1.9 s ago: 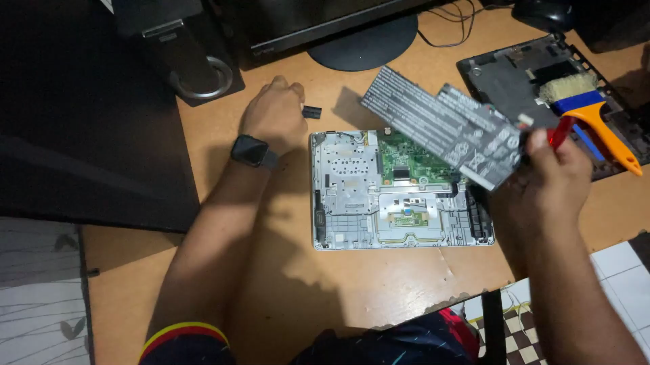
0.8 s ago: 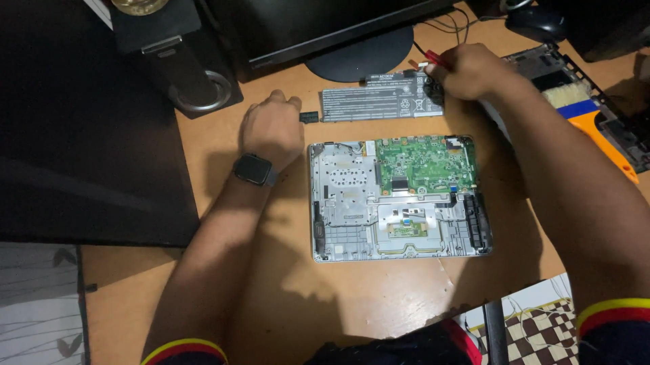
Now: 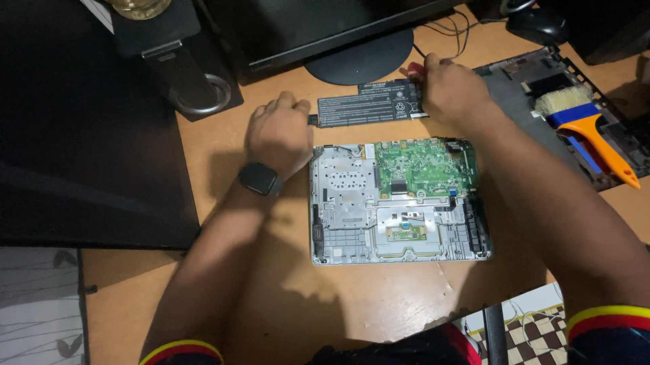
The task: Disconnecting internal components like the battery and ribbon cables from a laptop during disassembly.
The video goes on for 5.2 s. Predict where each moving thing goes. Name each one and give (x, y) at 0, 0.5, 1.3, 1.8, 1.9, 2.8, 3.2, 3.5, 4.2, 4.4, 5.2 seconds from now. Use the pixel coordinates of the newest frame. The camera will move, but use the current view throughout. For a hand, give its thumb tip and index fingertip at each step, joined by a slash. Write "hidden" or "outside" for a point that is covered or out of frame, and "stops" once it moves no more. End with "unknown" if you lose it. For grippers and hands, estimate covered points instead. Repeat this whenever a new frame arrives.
red-handled screwdriver: (415, 71) (418, 76) (555, 85) (538, 128) (544, 132) (549, 137) (573, 163) (525, 231) (513, 239) (515, 238) (530, 235)
left hand: (308, 127)/(305, 115) (386, 183)/(387, 141) (391, 187)/(390, 142) (392, 192)/(394, 158) (392, 202)/(392, 168) (392, 199)/(400, 178) (399, 252)/(426, 244) (440, 272)/(442, 262) (452, 288)/(474, 248) (453, 283)/(477, 246) (451, 278)/(467, 239)
right hand: (425, 86)/(432, 75) (426, 94)/(431, 81) (541, 93)/(496, 109) (518, 107)/(508, 115) (524, 110)/(513, 115) (526, 121)/(509, 130) (553, 140)/(533, 137) (486, 228)/(493, 224) (488, 232)/(492, 221) (494, 231)/(493, 222) (500, 224)/(495, 203)

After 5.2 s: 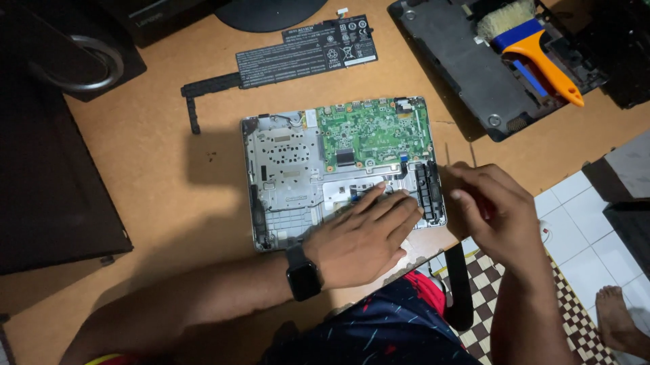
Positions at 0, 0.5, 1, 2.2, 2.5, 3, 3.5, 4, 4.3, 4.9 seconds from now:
red-handled screwdriver: (483, 203) (459, 184) (451, 177) (513, 188) (510, 183) (509, 161) (499, 160) (485, 171) (485, 170) (467, 169)
left hand: (405, 254)/(421, 211) (405, 256)/(426, 213) (397, 240)/(424, 213) (391, 240)/(424, 218) (395, 244)/(424, 218) (396, 247)/(423, 223) (410, 239)/(425, 217) stops
right hand: (454, 193)/(449, 170) (429, 184)/(430, 164) (429, 178)/(427, 165) (495, 179)/(494, 171) (483, 176)/(473, 167) (489, 160)/(471, 162) (478, 158)/(465, 154) (464, 171)/(454, 168) (465, 170)/(456, 168) (448, 165)/(445, 165)

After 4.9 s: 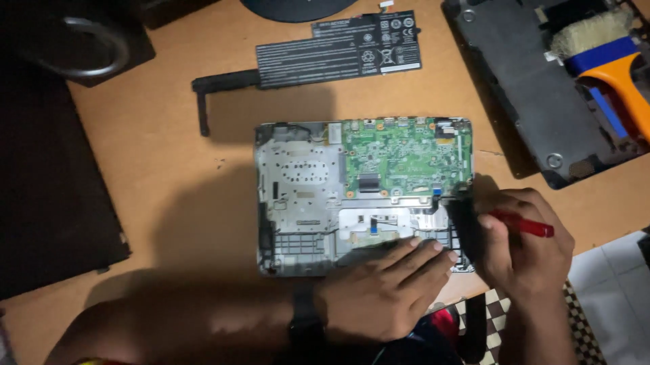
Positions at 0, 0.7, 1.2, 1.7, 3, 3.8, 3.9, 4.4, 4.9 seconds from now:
red-handled screwdriver: (513, 222) (492, 205) (504, 209) (505, 210) hidden (525, 195) (525, 199) (517, 190) (511, 182)
left hand: (432, 296)/(451, 269) (424, 314)/(445, 284) (423, 310)/(446, 276) (447, 287)/(474, 269) (486, 197)/(502, 199) (556, 220)/(560, 163) (531, 199)/(597, 205) (514, 208)/(533, 218) (510, 168)/(509, 155)
right hand: (491, 214)/(485, 209) (460, 201)/(484, 209) (471, 199)/(478, 207) (473, 204)/(477, 213) (474, 203)/(477, 204) (492, 203)/(481, 212) (489, 198)/(480, 201) (486, 202)/(481, 202) (482, 199)/(483, 201)

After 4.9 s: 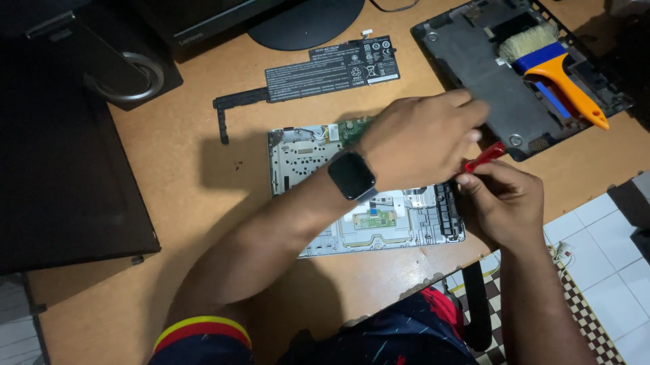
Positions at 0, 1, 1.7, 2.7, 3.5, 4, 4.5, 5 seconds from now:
red-handled screwdriver: (481, 158) (522, 157) (507, 169) (513, 184) (472, 207) (461, 201) (472, 187) (436, 162)
short black plastic bracket: (444, 211) (444, 211) (444, 211) (444, 211) (442, 204) (438, 199) (442, 194) (399, 176)
left hand: (471, 136)/(470, 127) (366, 127)/(387, 122) (219, 131)/(238, 130) (219, 138)/(240, 126) (233, 130)/(238, 132) (231, 128)/(242, 137) (226, 118)/(227, 128) (236, 185)/(237, 196)
right hand: (460, 175)/(462, 177) (487, 168)/(486, 165) (474, 171)/(471, 168) (481, 178)/(476, 171) (438, 206)/(445, 180) (438, 198)/(440, 172) (450, 188)/(451, 168) (398, 169)/(400, 154)

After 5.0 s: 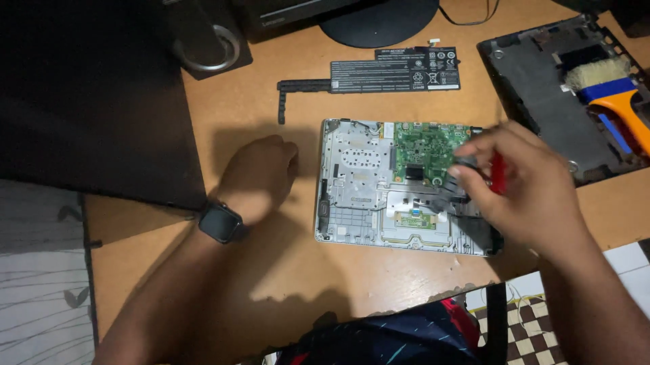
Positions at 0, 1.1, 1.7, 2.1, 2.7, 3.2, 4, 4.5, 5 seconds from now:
red-handled screwdriver: (498, 170) (408, 102) (542, 237) (533, 235) (540, 246) (560, 216) (540, 194) (544, 184) (538, 183)
short black plastic bracket: (457, 178) (305, 139) stops
left hand: (288, 165)/(287, 176) (277, 165)/(265, 170) (373, 237)/(375, 217) (372, 237)/(368, 226) (365, 228)/(363, 220) (364, 210)/(345, 216) (484, 194)/(477, 194) (479, 193)/(474, 201) (487, 193)/(487, 188)
right hand: (457, 172)/(462, 158) (379, 98)/(378, 85) (504, 234)/(513, 219) (490, 236)/(506, 222) (515, 235)/(514, 222) (525, 223)/(527, 211) (522, 193)/(508, 186) (526, 194)/(514, 188) (518, 200)/(504, 199)

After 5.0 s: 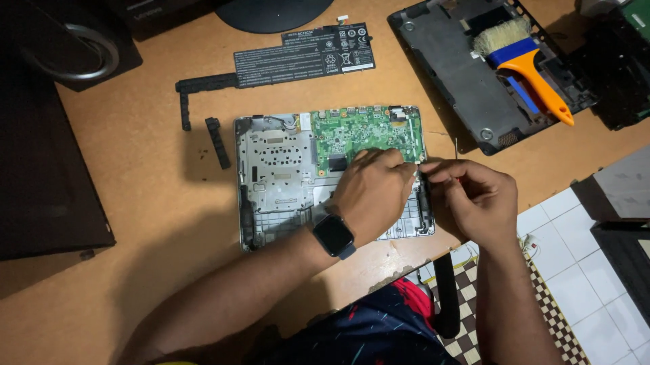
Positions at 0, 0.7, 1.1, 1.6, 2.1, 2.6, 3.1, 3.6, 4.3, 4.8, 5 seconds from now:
red-handled screwdriver: (457, 157) (457, 155) (459, 153) (468, 151) (471, 150) (452, 145) (455, 169) (452, 143) (453, 172) (464, 157) (461, 161)
left hand: (413, 175)/(414, 169) (411, 172)/(413, 167) (411, 174)/(416, 172) (412, 174)/(403, 189) (363, 263)/(366, 267) (309, 271)/(308, 274) (320, 274)/(314, 276) (331, 281)/(321, 286) (320, 275)/(322, 281) stops
right hand: (442, 176)/(428, 178) (444, 176)/(428, 177) (446, 175)/(433, 172) (453, 168)/(443, 165) (449, 169)/(441, 168) (411, 173)/(425, 171) (424, 170)/(431, 176) (411, 170)/(420, 168) (417, 174)/(418, 164) (435, 168)/(438, 169) (430, 170)/(434, 169)

